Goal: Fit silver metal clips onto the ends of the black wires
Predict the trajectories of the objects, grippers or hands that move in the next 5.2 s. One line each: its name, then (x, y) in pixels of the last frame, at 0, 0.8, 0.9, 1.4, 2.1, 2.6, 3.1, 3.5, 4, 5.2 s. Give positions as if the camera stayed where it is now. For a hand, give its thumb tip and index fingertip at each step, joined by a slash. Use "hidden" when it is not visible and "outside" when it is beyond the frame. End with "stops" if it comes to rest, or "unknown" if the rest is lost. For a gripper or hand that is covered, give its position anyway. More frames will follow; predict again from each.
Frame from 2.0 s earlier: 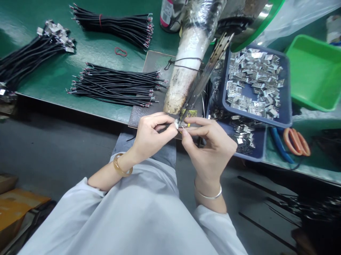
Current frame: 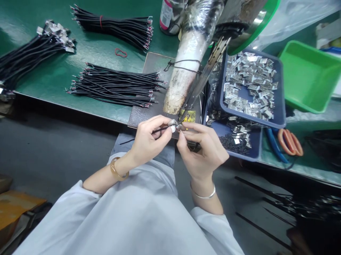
black wire: (155, 132) (154, 144) (152, 145) (152, 142) (158, 144) (157, 148) (153, 137) (157, 130) (157, 128) (171, 159)
silver metal clip: (180, 127) (183, 139) (183, 140) (183, 140) (184, 135) (186, 138) (182, 136) (182, 127) (182, 126) hidden
thin silver solder wire: hidden (207, 104) (228, 97) (228, 83) (205, 109) (202, 108) (212, 111) hidden hidden hidden
left hand: (173, 128)/(175, 130) (173, 146)/(173, 149) (175, 149)/(173, 150) (185, 152)/(174, 147) (173, 140)/(170, 147) (176, 144)/(173, 152) (173, 137)/(176, 140) (173, 127)/(178, 130) (172, 127)/(177, 129) (171, 181)/(168, 187)
right hand: (180, 132)/(181, 139) (205, 138)/(200, 142) (234, 132)/(223, 134) (214, 130)/(213, 130) (189, 134)/(183, 139) (186, 134)/(183, 143) (209, 143)/(215, 136) (184, 131)/(185, 135) (183, 129)/(183, 134) (167, 152)/(174, 164)

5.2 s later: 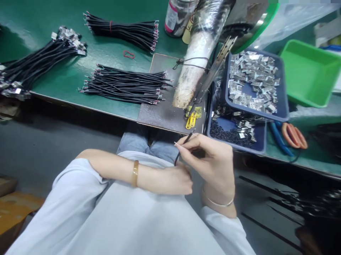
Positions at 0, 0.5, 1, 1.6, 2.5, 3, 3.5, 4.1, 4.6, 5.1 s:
black wire: (179, 154) (174, 147) (153, 129) (166, 129) (159, 131) (166, 135) (168, 138) (166, 130) (166, 127) (168, 121)
silver metal clip: hidden hidden hidden hidden hidden (191, 126) (189, 126) (191, 129) (190, 123) (192, 116)
thin silver solder wire: hidden hidden (234, 74) (256, 81) (247, 69) (212, 104) (211, 102) (214, 101) (213, 102) (214, 104)
left hand: (178, 176)/(176, 182) (188, 135)/(182, 137) (168, 127)/(162, 126) (185, 133)/(177, 132) (183, 132)/(172, 132) (191, 133)/(182, 133) (188, 135)/(186, 140) (192, 135)/(185, 134) (190, 127)/(187, 127) (186, 118)/(186, 124)
right hand: (177, 145)/(184, 155) (178, 143)/(179, 150) (240, 120)/(243, 126) (266, 117)/(264, 129) (266, 84)/(263, 88) (192, 132)/(190, 133) (189, 132)/(188, 134) (193, 132)/(195, 133) (194, 130)/(194, 133) (189, 124)/(188, 129)

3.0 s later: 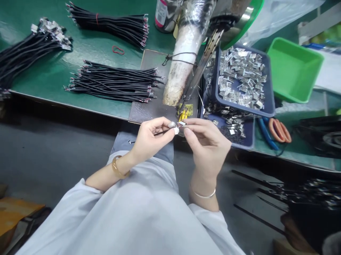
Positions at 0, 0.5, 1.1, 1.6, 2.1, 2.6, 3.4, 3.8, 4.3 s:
black wire: (157, 134) (162, 136) (157, 128) (158, 124) (160, 116) (159, 117) (161, 114) (160, 116) (155, 126)
silver metal clip: (182, 124) (180, 125) (182, 127) (181, 121) (183, 114) (181, 117) (181, 115) (179, 119) (179, 127)
left hand: (181, 132)/(173, 132) (179, 133)/(177, 139) (183, 134)/(176, 132) (181, 125)/(178, 125) (177, 117)/(177, 122) (177, 120)/(178, 122) (177, 118)/(178, 122) (175, 120)/(175, 126) (176, 131)/(173, 135)
right hand: (183, 130)/(181, 131) (180, 130)/(179, 132) (184, 131)/(185, 131) (185, 128)/(185, 131) (180, 122)/(179, 128) (180, 124)/(180, 127) (180, 119)/(181, 122) (178, 126)/(180, 130) (186, 127)/(185, 130)

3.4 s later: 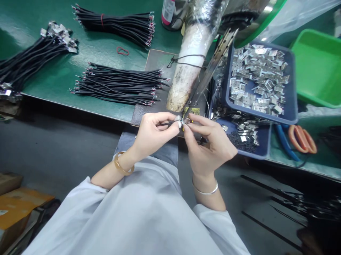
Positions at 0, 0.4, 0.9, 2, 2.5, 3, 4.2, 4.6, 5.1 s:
black wire: (162, 124) (161, 125) (154, 138) (156, 135) (160, 127) (159, 126) (61, 62) (37, 47) (37, 47)
silver metal clip: (186, 121) (183, 125) (183, 133) (184, 125) (185, 122) (186, 120) hidden hidden hidden
thin silver solder wire: (209, 106) (209, 106) (210, 106) hidden hidden hidden (220, 115) (238, 117) (244, 76)
left hand: (181, 124)/(182, 128) (179, 126)/(179, 131) (179, 137)/(176, 141) (180, 126)/(179, 130) (178, 124)/(180, 128) (180, 122)/(180, 128) unknown
right hand: (185, 125)/(185, 129) (182, 131)/(184, 136) (190, 133)/(190, 137) (186, 130)/(185, 133) (185, 129)/(187, 133) (187, 128)/(187, 134) (219, 137)/(230, 143) (244, 141)/(250, 146) (247, 124)/(255, 130)

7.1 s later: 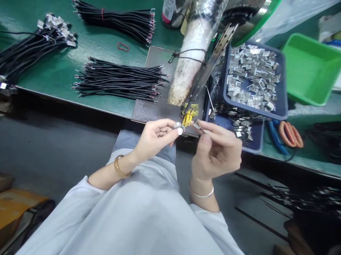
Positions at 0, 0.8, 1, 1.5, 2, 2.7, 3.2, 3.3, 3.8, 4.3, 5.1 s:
black wire: (161, 132) (163, 123) (163, 122) (162, 124) (163, 128) (163, 119) (162, 121) (161, 124) (160, 122) (159, 125) (161, 125)
silver metal clip: (197, 125) (188, 115) (187, 114) (188, 115) (188, 121) (188, 116) (187, 118) (186, 119) (184, 119) (184, 119) (186, 121)
left hand: (191, 132)/(179, 132) (184, 118)/(177, 126) (183, 117)/(174, 126) (181, 116)/(177, 125) (182, 123)/(182, 130) (182, 117)/(185, 120) (182, 120)/(183, 123) (181, 120)/(182, 123) stops
right hand: (199, 133)/(199, 132) (185, 125)/(183, 131) (184, 125)/(182, 130) (183, 124)/(183, 130) (187, 124)/(188, 126) (186, 121)/(187, 125) (185, 123)/(188, 128) (185, 124)/(188, 128) (183, 124)/(184, 130) (184, 122)/(184, 127) (185, 125)/(187, 129)

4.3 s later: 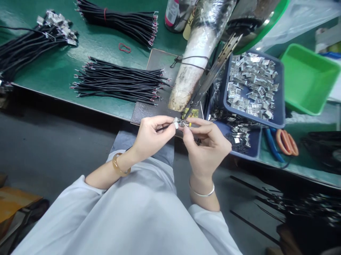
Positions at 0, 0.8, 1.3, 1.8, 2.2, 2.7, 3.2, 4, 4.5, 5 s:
black wire: (158, 130) (160, 130) (158, 130) (159, 128) (158, 131) (163, 146) (160, 138) (164, 144) (159, 141) (158, 137)
silver metal clip: (184, 124) (186, 126) (184, 126) (187, 122) (185, 127) (195, 154) (188, 134) (192, 133) (188, 137) (187, 132)
thin silver solder wire: hidden hidden hidden hidden hidden (232, 100) (229, 95) (200, 107) (204, 107) hidden
left hand: (179, 126)/(180, 129) (179, 127)/(179, 128) (179, 129)/(178, 128) (178, 123)/(181, 125) (178, 127)/(179, 129) (188, 156)/(185, 159) (182, 140)/(176, 144) (181, 138)/(177, 149) (182, 139)/(184, 139) (179, 134)/(179, 136)
right hand: (183, 128)/(184, 132) (185, 131)/(186, 135) (185, 129)/(190, 135) (184, 124)/(186, 130) (183, 130)/(185, 136) (233, 128)/(228, 134) (229, 127)/(231, 132) (190, 132)/(185, 140) (194, 134)/(192, 132) (188, 138)/(191, 139)

